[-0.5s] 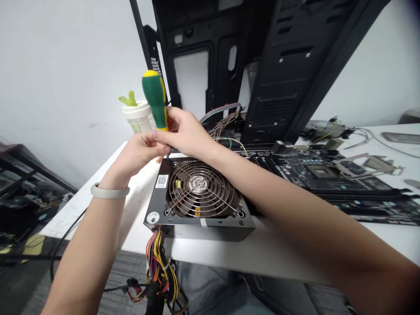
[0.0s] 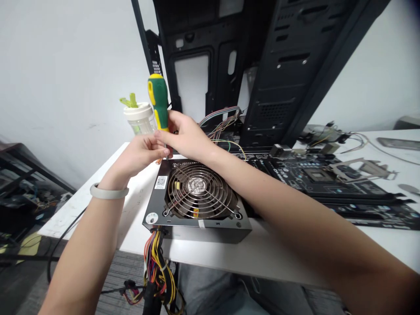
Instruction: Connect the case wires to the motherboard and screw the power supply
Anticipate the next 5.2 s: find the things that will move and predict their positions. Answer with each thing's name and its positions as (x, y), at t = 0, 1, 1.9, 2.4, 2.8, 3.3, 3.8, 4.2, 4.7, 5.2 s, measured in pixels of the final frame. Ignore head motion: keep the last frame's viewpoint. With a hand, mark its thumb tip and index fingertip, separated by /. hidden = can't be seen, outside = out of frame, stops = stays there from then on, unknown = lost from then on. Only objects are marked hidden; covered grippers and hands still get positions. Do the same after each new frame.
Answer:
green and yellow screwdriver: (161, 111) (156, 113) (154, 113) (158, 111) (158, 111) (159, 110) (157, 110) (158, 109) (160, 110) (150, 113)
right hand: (150, 133)/(154, 129) (153, 129)/(146, 122) (152, 135)/(155, 129) (153, 133)/(154, 127) unknown

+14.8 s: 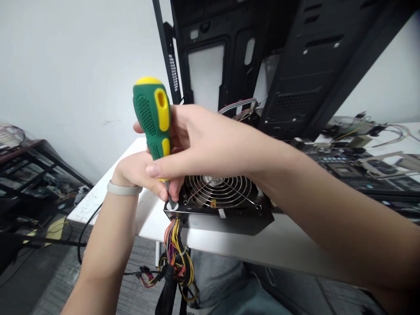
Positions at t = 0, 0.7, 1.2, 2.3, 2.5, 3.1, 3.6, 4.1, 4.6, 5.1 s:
green and yellow screwdriver: (157, 136) (158, 136) (139, 139) (150, 135) (141, 135) (159, 135) (168, 143) (196, 145) (186, 137) (294, 20)
right hand: (150, 173)/(137, 142) (153, 170)/(150, 141) (151, 168)/(136, 143) (141, 175)/(152, 149) (144, 177)/(144, 158) (155, 179)/(149, 159) (161, 179)/(144, 150) (190, 180)/(151, 142) (172, 163)/(169, 135) (248, 60)/(242, 33)

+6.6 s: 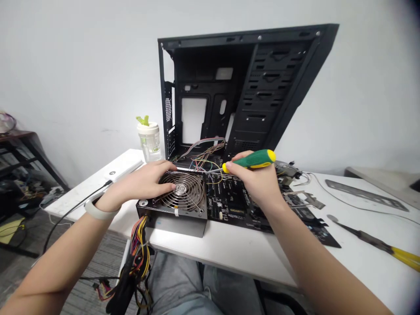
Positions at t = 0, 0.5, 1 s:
green and yellow screwdriver: (243, 163) (245, 162) (236, 169)
left hand: (175, 184)/(177, 172) (190, 182)/(193, 176) (172, 186)/(173, 172)
right hand: (224, 163)/(232, 163) (229, 163)/(236, 162) (220, 170)/(226, 169)

